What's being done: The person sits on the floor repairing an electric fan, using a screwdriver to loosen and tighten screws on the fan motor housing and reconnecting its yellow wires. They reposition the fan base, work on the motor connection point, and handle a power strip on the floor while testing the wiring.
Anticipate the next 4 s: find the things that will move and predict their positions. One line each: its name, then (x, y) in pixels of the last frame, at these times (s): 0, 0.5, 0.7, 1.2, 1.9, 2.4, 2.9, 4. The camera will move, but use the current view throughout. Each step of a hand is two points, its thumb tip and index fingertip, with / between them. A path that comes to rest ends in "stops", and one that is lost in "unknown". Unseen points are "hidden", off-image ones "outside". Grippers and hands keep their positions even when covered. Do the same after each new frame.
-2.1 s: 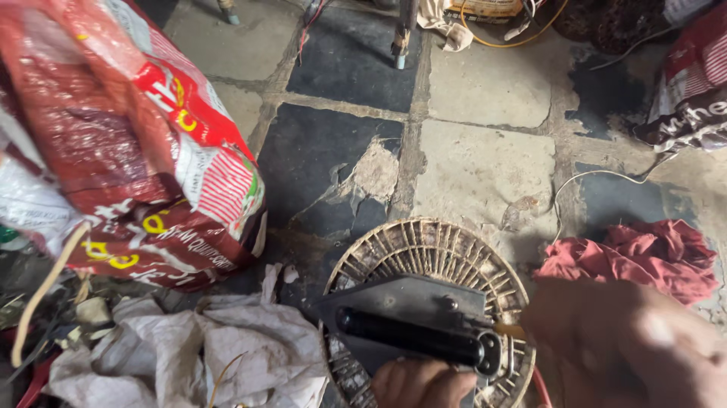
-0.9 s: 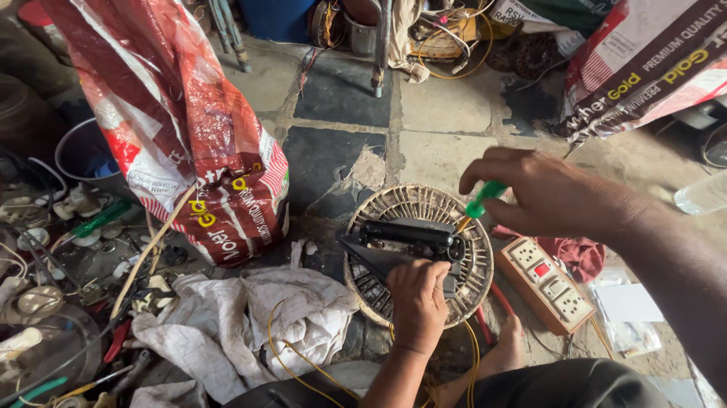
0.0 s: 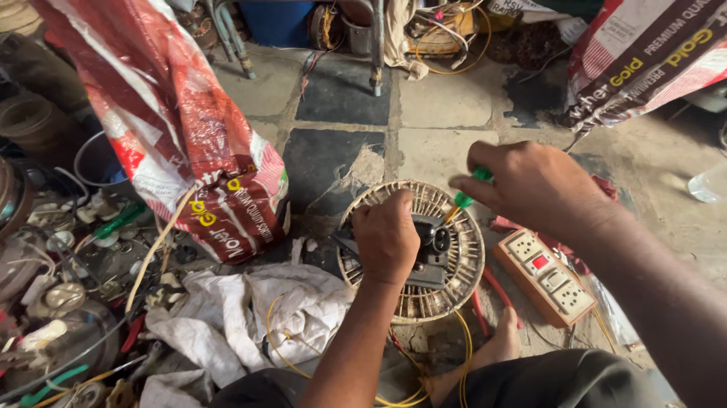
black-handled electric iron: (418, 249) (396, 275) (397, 271) (392, 258) (389, 251) stops
green-handled screwdriver: (465, 198) (444, 270) (434, 272) (475, 232) (477, 257) (471, 263) stops
yellow wire: (423, 391) (423, 391) (423, 391) (423, 391) (423, 391) (423, 391) (423, 391) (455, 329)
left hand: (407, 200)/(409, 195) (429, 219)/(426, 220) (417, 212)/(419, 212) (330, 291)/(331, 286) (357, 278)/(357, 273) (378, 306)/(378, 300) (375, 303)/(373, 294) (461, 341)/(470, 325)
right hand: (457, 189)/(473, 171) (426, 286)/(445, 269) (424, 296)/(433, 270) (475, 239)/(474, 214) (424, 289)/(422, 275) (438, 284)/(439, 281) (448, 292)/(444, 292) (476, 341)/(469, 329)

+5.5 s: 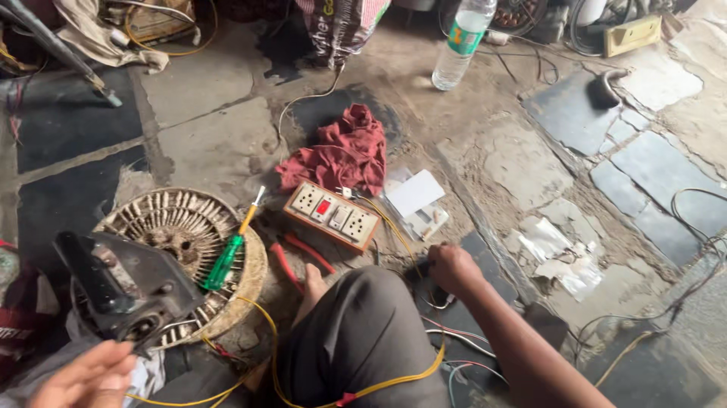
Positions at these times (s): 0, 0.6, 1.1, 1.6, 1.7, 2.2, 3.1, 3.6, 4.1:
left hand: (136, 359)/(130, 325) (95, 376)/(94, 363) (85, 385)/(78, 375) (257, 359)/(257, 346) (253, 363)/(253, 352) (249, 364)/(248, 364) (144, 351)/(119, 330) (255, 338)/(252, 324) (272, 324)/(277, 308)
right hand: (430, 259)/(426, 250) (283, 174)/(273, 139) (265, 164)/(263, 155) (277, 371)/(267, 345) (276, 364)/(271, 329) (270, 356)/(265, 349) (242, 301)/(234, 287) (255, 285)/(255, 276) (254, 195)/(245, 192)

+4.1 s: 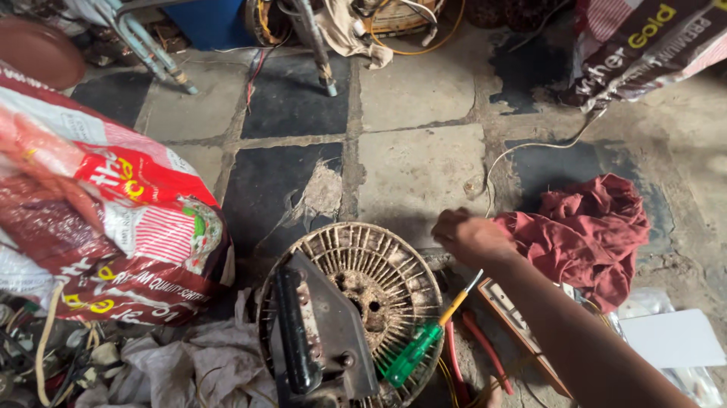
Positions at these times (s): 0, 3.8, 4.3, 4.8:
yellow wire: (452, 388) (452, 388) outside outside
left hand: (403, 396)/(413, 377) outside outside outside/(292, 381)
right hand: (435, 240)/(425, 232) (476, 256)/(471, 241) (494, 289)/(489, 281) (394, 343)/(396, 331)

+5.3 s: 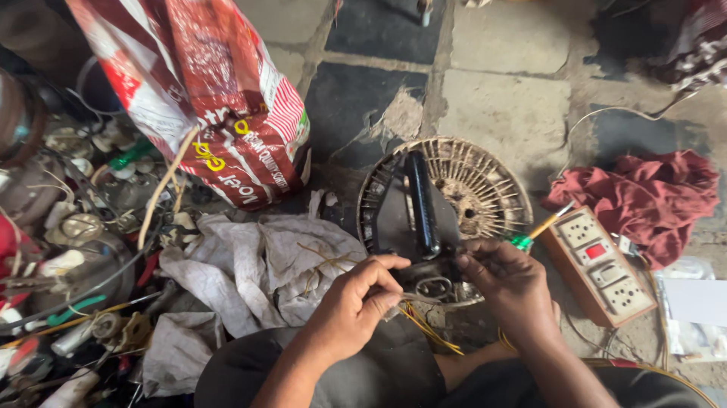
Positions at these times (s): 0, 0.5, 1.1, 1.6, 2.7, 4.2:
right hand: (463, 262)/(464, 250) (471, 281)/(468, 278) (464, 286)/(469, 281) (479, 305)/(462, 295) (468, 298)/(464, 293) (443, 300)/(428, 281)

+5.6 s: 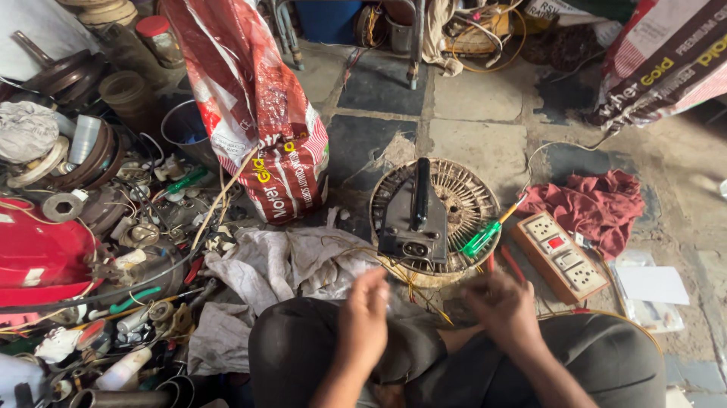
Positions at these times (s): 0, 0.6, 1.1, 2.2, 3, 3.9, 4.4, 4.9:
left hand: (386, 288)/(385, 274) (387, 259)/(387, 244) stops
right hand: (461, 295)/(464, 287) (441, 270)/(443, 262) (441, 272)/(439, 263) (432, 272)/(438, 260) (434, 263)/(432, 265) (438, 259)/(433, 263) (433, 264)/(433, 281) (439, 261)/(432, 255)

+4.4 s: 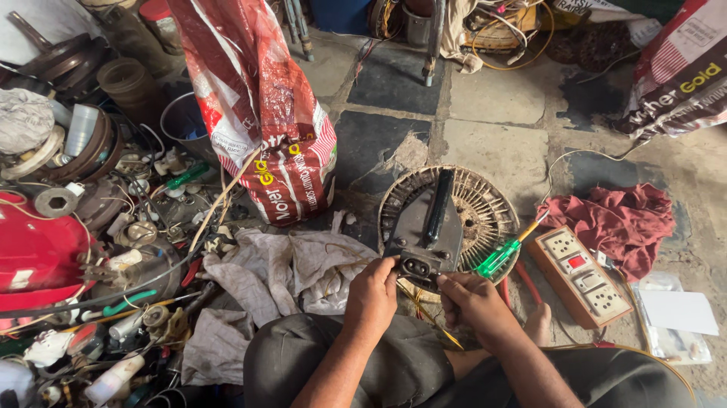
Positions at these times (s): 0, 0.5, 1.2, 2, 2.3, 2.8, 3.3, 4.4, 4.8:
black-handled electric iron: (429, 229) (430, 228) (430, 228) (431, 231) (430, 232) (433, 253) (435, 246) (437, 240) (438, 236)
left hand: (395, 271)/(398, 258) (395, 270)/(399, 259) (396, 272)/(399, 260) (405, 288)/(407, 249) (411, 291)/(415, 256) (392, 297)/(413, 270) (392, 293)/(409, 266) (396, 284)/(412, 263) (398, 284)/(411, 263)
right hand: (444, 278)/(442, 296) (450, 276)/(443, 267) (445, 285)/(438, 276) (478, 281)/(472, 282) (464, 259)/(464, 255) (449, 302)/(450, 298) (447, 299)/(446, 281) (453, 281)/(450, 287) (445, 275)/(447, 280)

